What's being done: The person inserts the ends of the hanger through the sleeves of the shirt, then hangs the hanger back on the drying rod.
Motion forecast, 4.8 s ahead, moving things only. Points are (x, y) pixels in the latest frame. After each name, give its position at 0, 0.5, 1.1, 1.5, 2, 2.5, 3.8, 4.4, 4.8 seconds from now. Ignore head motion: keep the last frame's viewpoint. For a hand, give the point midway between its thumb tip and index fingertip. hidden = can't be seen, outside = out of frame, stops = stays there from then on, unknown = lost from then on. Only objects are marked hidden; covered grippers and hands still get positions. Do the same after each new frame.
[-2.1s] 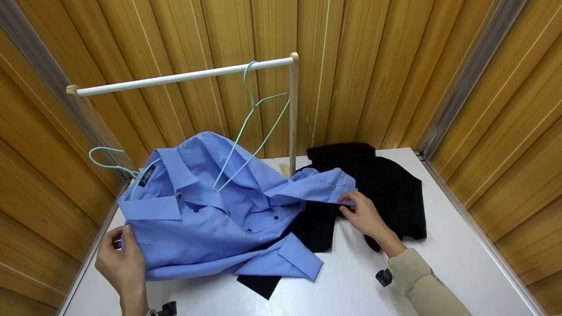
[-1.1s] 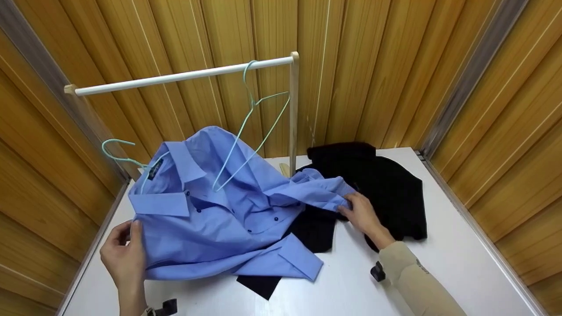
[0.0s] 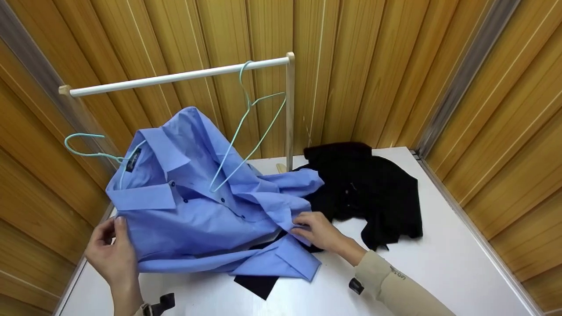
blue button-up shirt: (200, 202) (200, 200) (200, 197) (196, 192) (192, 189) (191, 185) (193, 187) (193, 192) (192, 193)
teal wire hanger: (122, 161) (125, 157) (124, 149) (118, 141) (109, 133) (107, 127) (118, 120) (120, 125) (119, 125)
left hand: (124, 220) (125, 217) (121, 210) (115, 203) (107, 197) (105, 188) (109, 177) (108, 181) (107, 182)
right hand: (296, 233) (307, 231) (330, 225) (343, 224) (346, 225) (351, 223) (350, 224) (358, 215) (369, 203)

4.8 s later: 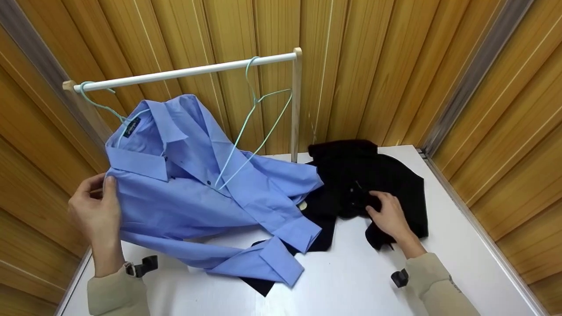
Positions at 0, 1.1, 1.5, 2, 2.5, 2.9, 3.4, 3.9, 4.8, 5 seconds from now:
black shirt: (366, 187) (367, 188) (368, 188) (367, 189) (366, 190) (366, 191) (365, 192) (361, 197) (355, 203) (354, 205)
left hand: (112, 178) (115, 193) (138, 204) (189, 207) (231, 211) (249, 211) (263, 214) (281, 218) (309, 231) (314, 232)
right hand: (374, 203) (376, 212) (376, 214) (374, 219) (375, 227) (372, 230) (372, 228) (369, 234) (363, 248) (362, 251)

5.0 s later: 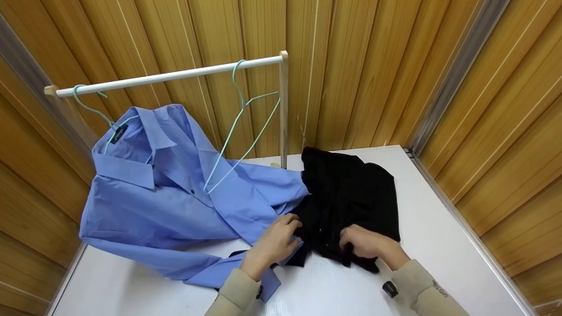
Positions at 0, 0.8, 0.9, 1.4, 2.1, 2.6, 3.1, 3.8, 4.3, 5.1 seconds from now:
black shirt: (344, 205) (342, 214) (341, 214) (340, 210) (338, 207) (335, 207) (333, 217) (331, 217) (328, 216) (327, 221)
left hand: (305, 233) (307, 242) (305, 243) (298, 240) (299, 246) (300, 238) (301, 233) (301, 244) (299, 247) (309, 240)
right hand: (354, 251) (353, 261) (352, 261) (355, 248) (353, 213) (347, 223) (341, 240) (340, 244) (335, 228) (336, 241)

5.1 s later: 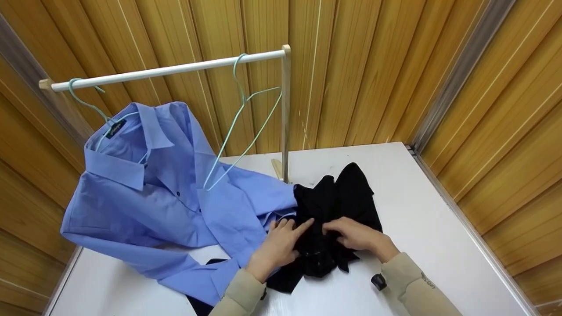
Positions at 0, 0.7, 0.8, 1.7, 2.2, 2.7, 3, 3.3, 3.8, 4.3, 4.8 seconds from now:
black shirt: (328, 219) (325, 220) (325, 220) (322, 222) (321, 223) (322, 223) (323, 222) (325, 223) (325, 225) (322, 225) (317, 229)
left hand: (310, 238) (302, 247) (303, 246) (308, 234) (306, 242) (305, 240) (304, 232) (302, 229) (301, 232) (301, 233) (295, 229)
right hand: (337, 239) (333, 229) (336, 226) (338, 224) (339, 233) (338, 230) (341, 225) (346, 219) (346, 226) (347, 212) (348, 201)

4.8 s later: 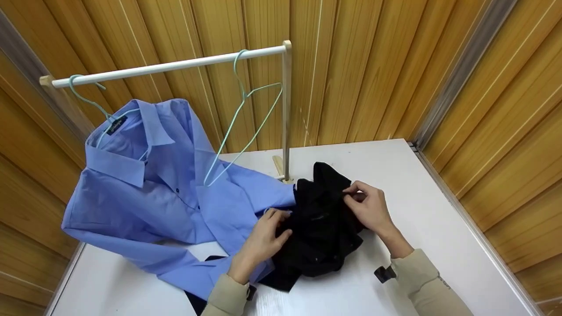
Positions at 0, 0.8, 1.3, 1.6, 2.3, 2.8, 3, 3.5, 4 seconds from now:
left hand: (296, 226) (273, 217) (268, 213) (266, 211) (259, 203) (261, 205) (251, 202) (217, 185) (215, 176)
right hand: (349, 198) (343, 202) (342, 211) (344, 220) (341, 214) (345, 198) stops

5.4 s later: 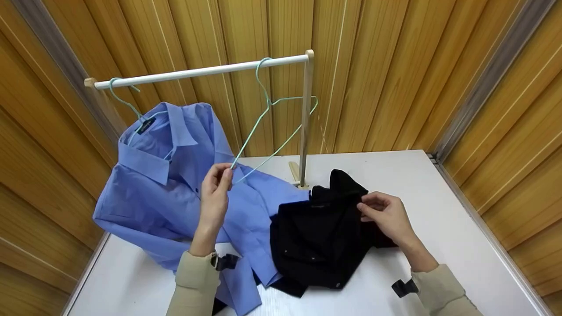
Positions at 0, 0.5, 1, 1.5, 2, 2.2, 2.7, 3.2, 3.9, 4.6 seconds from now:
teal wire hanger: (273, 128) (262, 122) (255, 122) (246, 125) (243, 135) (241, 139) (244, 153) (243, 160) (247, 174) (262, 190)
left hand: (237, 171) (227, 170) (218, 174) (209, 179) (203, 188) (200, 192) (197, 200) (192, 207) (192, 215) (202, 219)

